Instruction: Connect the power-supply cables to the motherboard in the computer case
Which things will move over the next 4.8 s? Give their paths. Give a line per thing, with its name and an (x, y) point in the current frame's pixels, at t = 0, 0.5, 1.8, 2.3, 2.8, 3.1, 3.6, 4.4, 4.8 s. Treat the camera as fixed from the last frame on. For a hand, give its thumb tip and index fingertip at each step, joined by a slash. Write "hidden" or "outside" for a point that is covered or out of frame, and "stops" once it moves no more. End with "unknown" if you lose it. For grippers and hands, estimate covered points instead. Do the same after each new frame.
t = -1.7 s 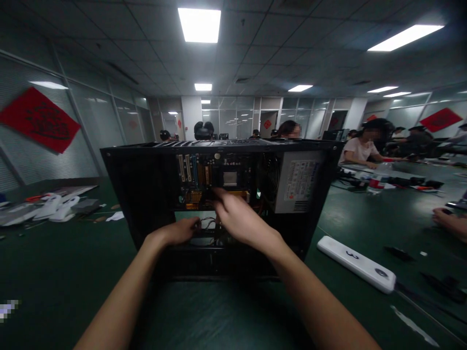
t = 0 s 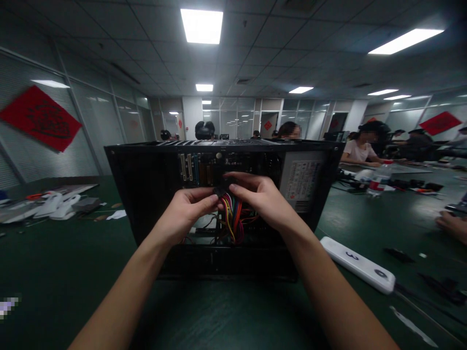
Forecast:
black 24-pin power connector with multicolored wires: (225, 189) (227, 192) (237, 192) (237, 194) (251, 204) (246, 211) (243, 191) (233, 184) (225, 184)
left hand: (222, 197)/(225, 190) (226, 208)/(233, 190) (231, 203)/(234, 179) (230, 205)/(236, 188) (230, 215)/(242, 202) (228, 219)/(244, 207) (233, 210)/(237, 178) (225, 206)/(229, 173) (213, 201)/(218, 180)
right hand: (230, 188)/(222, 178) (236, 198)/(231, 184) (245, 202)/(245, 187) (242, 204)/(254, 187) (251, 214)/(261, 204) (253, 220)/(261, 216) (249, 199)/(251, 184) (239, 190)/(236, 173) (241, 197)/(215, 186)

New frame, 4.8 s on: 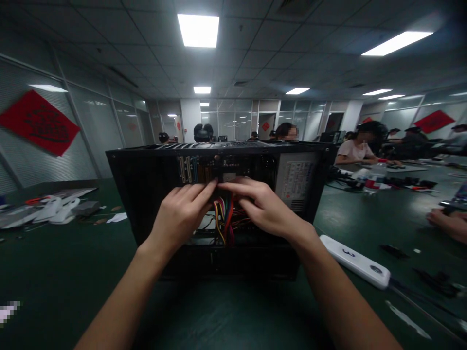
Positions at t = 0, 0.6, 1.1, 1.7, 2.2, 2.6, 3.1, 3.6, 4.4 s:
black 24-pin power connector with multicolored wires: (223, 185) (224, 204) (225, 210) (225, 209) (226, 209) (225, 208) (227, 208) (225, 206) (228, 209)
left hand: (212, 202)/(217, 181) (210, 206)/(214, 199) (217, 215)/(224, 203) (217, 214)/(224, 212) (219, 211)/(220, 214) (220, 212)/(220, 214) (221, 212)/(223, 212) (218, 210)/(220, 210) (227, 216)/(229, 221)
right hand: (239, 198)/(214, 187) (242, 213)/(238, 213) (240, 216)/(235, 214) (238, 216)/(233, 213) (238, 219)/(233, 214) (237, 219)/(232, 214) (238, 218)/(233, 213) (238, 213)/(233, 211) (234, 214)/(235, 216)

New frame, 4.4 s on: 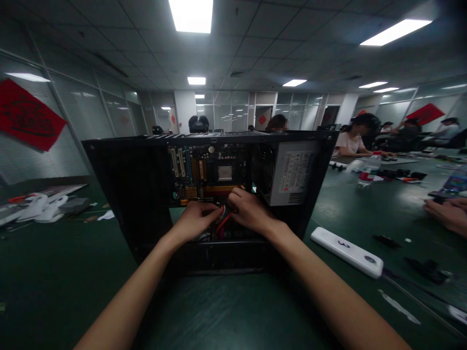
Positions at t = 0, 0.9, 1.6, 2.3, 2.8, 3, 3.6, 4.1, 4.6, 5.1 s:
left hand: (222, 211)/(225, 216) (218, 212)/(214, 215) (215, 214)/(215, 217) (214, 209)/(215, 210) stops

